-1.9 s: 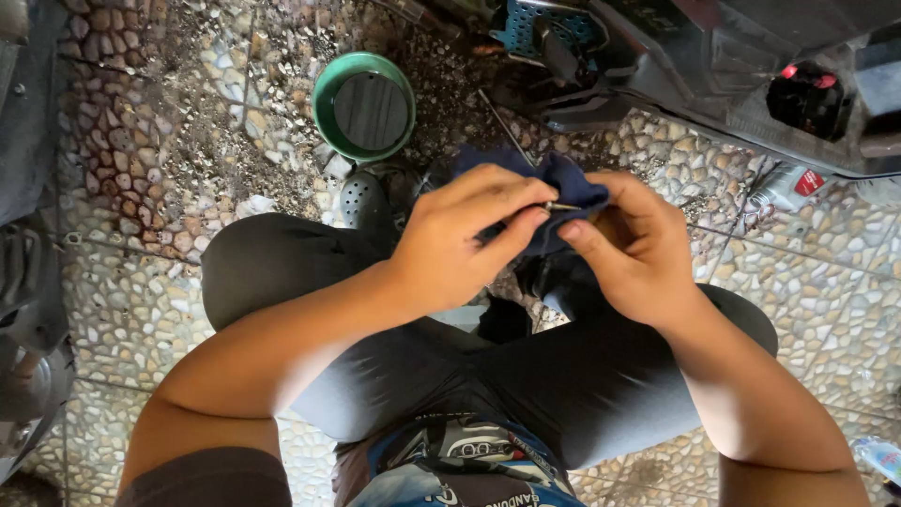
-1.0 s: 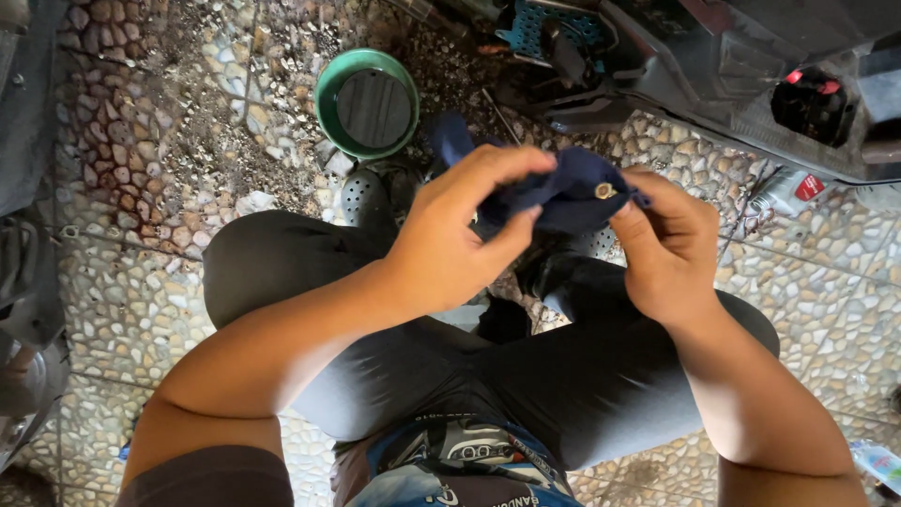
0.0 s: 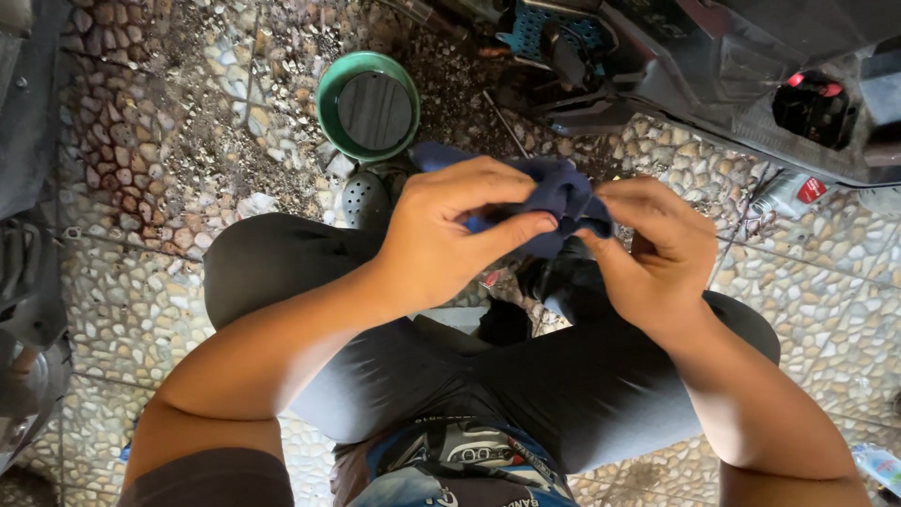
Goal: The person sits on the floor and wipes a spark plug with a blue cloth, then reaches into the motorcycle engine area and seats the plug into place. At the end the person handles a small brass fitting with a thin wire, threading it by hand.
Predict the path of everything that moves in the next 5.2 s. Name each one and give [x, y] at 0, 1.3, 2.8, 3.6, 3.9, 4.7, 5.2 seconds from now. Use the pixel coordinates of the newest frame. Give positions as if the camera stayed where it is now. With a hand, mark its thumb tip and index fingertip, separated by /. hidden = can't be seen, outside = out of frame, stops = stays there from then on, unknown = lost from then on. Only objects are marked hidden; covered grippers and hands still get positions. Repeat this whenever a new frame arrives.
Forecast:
dark blue cloth: [549, 201] [556, 200] [565, 193] [562, 193] [551, 183] [559, 193] [558, 184]
left hand: [540, 226]/[539, 197] [535, 216]/[552, 196] [539, 219]/[544, 197] [529, 206]/[547, 179] [531, 205]/[547, 178] [531, 198]/[543, 183] [545, 219]/[552, 196]
right hand: [580, 228]/[594, 202] [561, 236]/[578, 212] [587, 209]/[596, 180] [617, 203]/[604, 195] [586, 228]/[589, 198] [583, 220]/[598, 202] [574, 213]/[592, 202]

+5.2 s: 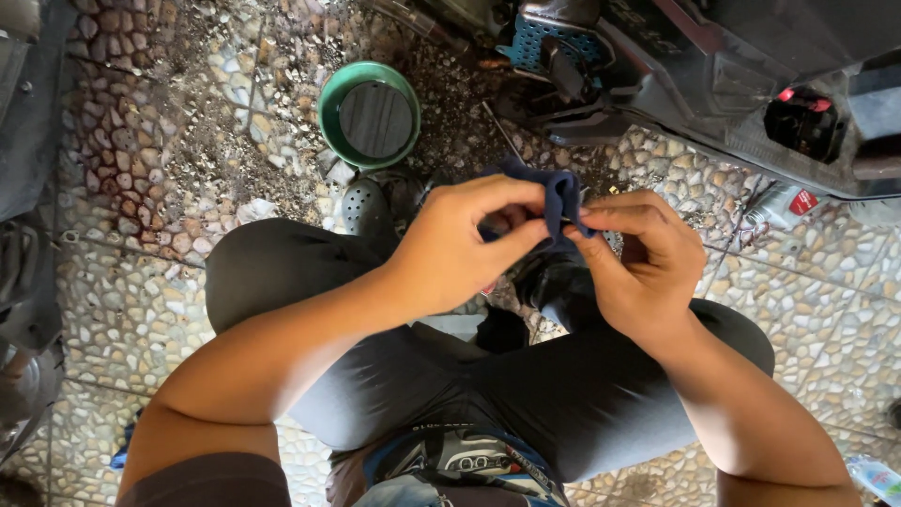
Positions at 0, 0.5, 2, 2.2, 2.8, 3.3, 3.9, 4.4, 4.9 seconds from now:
dark blue cloth: [555, 201] [535, 219] [549, 203] [546, 209] [551, 230] [547, 204] [543, 225] [550, 238] [548, 215]
left hand: [543, 235]/[549, 213] [530, 225]/[534, 213] [534, 227]/[535, 208] [538, 247]/[539, 229] [524, 231]/[532, 208] [531, 227]/[541, 202] [527, 223]/[538, 198] [535, 242]/[557, 218] [528, 223]/[543, 195]
right hand: [571, 229]/[588, 218] [560, 246]/[561, 240] [596, 219]/[584, 204] [578, 239]/[575, 216] [590, 234]/[601, 226] [575, 234]/[586, 219] [573, 242]/[583, 224] [581, 229]/[596, 210] [586, 248]/[603, 229]

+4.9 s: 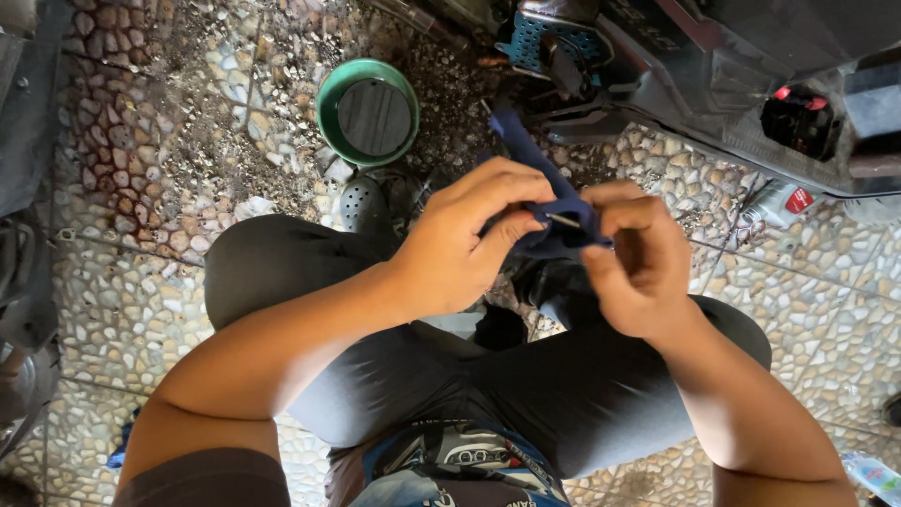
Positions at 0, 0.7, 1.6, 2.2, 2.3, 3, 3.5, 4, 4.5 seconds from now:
dark blue cloth: [552, 214] [533, 254] [548, 223] [556, 224] [554, 212] [553, 234] [542, 239] [562, 214] [541, 237]
small metal bolt: [563, 220] [568, 246] [562, 219] [562, 217] [559, 220] [561, 220] [559, 245] [564, 221] [574, 239]
left hand: [532, 222]/[547, 194] [535, 224]/[550, 201] [540, 237]/[540, 219] [540, 230]/[532, 219] [540, 234]/[535, 218] [533, 234]/[531, 216] [537, 244]/[542, 227] [539, 229]/[542, 207] [531, 219]/[536, 198]
right hand: [589, 247]/[606, 228] [584, 250]/[598, 232] [574, 238]/[596, 219] [580, 225]/[603, 208] [566, 236]/[591, 215] [588, 230]/[615, 212] [578, 242]/[592, 221] [577, 229]/[600, 211] [588, 236]/[605, 217]

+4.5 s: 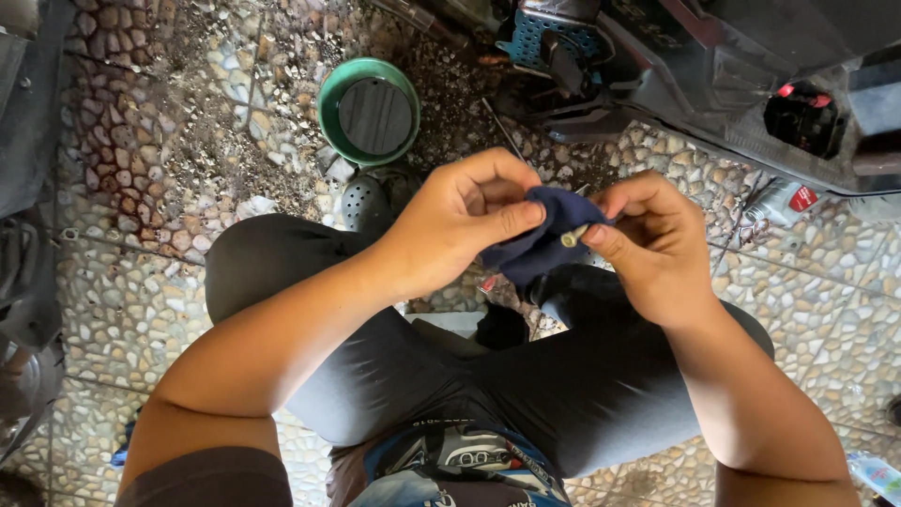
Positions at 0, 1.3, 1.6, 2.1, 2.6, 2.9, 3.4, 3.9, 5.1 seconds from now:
dark blue cloth: [542, 234] [564, 219] [560, 257] [561, 174] [551, 229] [551, 251] [548, 254] [559, 212] [565, 225]
small metal bolt: [574, 235] [548, 223] [552, 221] [550, 228] [548, 219] [551, 212] [562, 203] [560, 211] [557, 211]
left hand: [532, 215]/[537, 195] [531, 216]/[550, 198] [537, 220]/[552, 199] [539, 221]/[543, 211] [537, 214]/[542, 204] [534, 208]/[541, 195] [546, 227]/[557, 182] [551, 241]/[560, 198] [544, 231]/[563, 191]
right hand: [589, 233]/[606, 214] [606, 235]/[632, 209] [583, 230]/[595, 215] [561, 236]/[567, 223] [558, 229]/[565, 216] [559, 239]/[554, 217] [559, 230]/[564, 212] [561, 226]/[565, 210] [572, 226]/[593, 214]

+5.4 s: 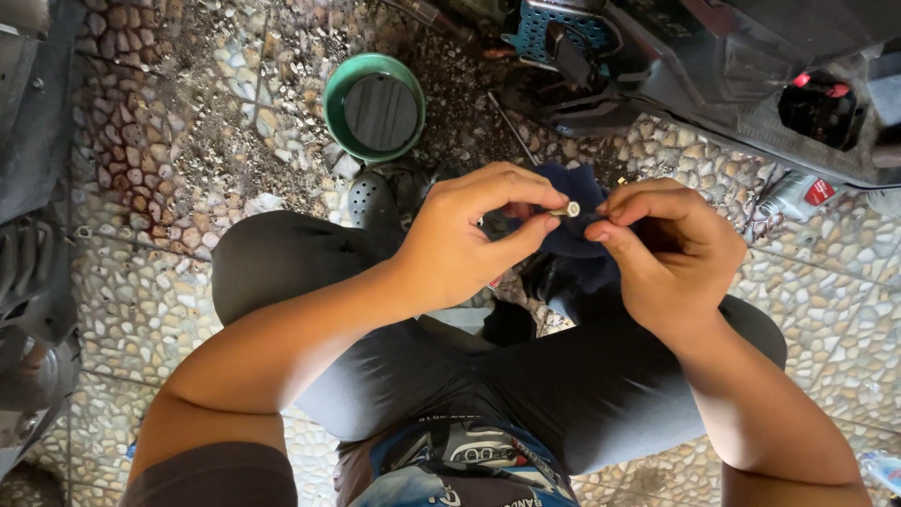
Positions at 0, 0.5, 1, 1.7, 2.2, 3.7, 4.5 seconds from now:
dark blue cloth: [572, 214] [561, 210] [566, 215] [571, 244] [578, 251] [435, 33] [453, 129]
small metal bolt: [566, 210] [567, 231] [565, 223] [571, 205] [623, 173] [394, 38] hidden
left hand: [549, 227]/[557, 201] [542, 227]/[557, 217] [543, 219]/[556, 211] [548, 221]/[556, 188] [571, 267]/[593, 217] [419, 38]/[403, 29] [448, 145]/[449, 124]
right hand: [592, 223]/[620, 220] [580, 228]/[606, 223] [589, 217]/[615, 216] [582, 214]/[591, 193] [622, 193]/[635, 171] [470, 214]/[472, 210] [472, 211]/[480, 213]

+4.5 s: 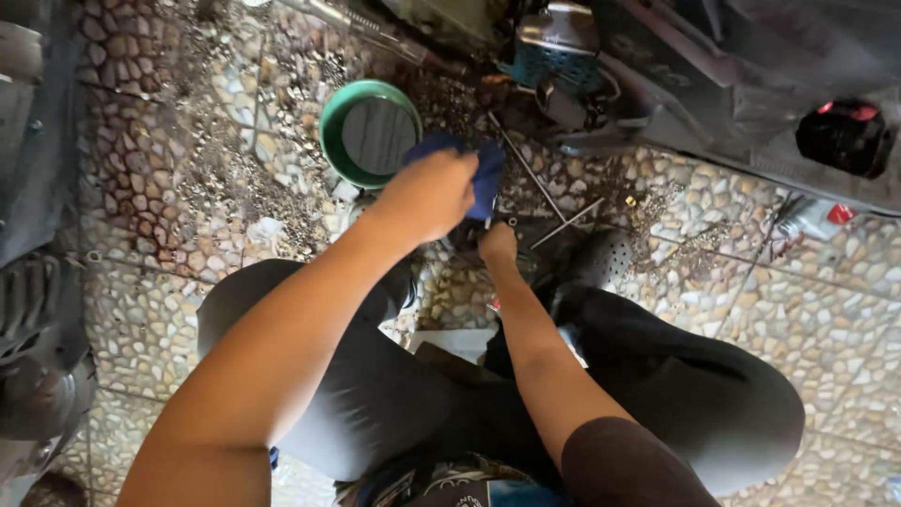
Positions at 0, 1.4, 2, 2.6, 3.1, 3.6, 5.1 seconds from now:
dark blue cloth: [472, 169] [461, 227] stops
slim silver wrench: [491, 213] [593, 170] [574, 128] hidden hidden [532, 134] [553, 125]
left hand: [469, 192]/[470, 169] [541, 189]/[541, 180] [502, 100]/[497, 94] [490, 71]/[487, 67] [521, 70]/[519, 67] [536, 83]/[534, 76] [515, 91]/[512, 79]
right hand: [481, 232]/[489, 235] [649, 162]/[646, 159] [586, 130]/[565, 151] [606, 100]/[598, 109] [597, 105]/[584, 86] [566, 112]/[571, 105] [571, 116]/[562, 107]

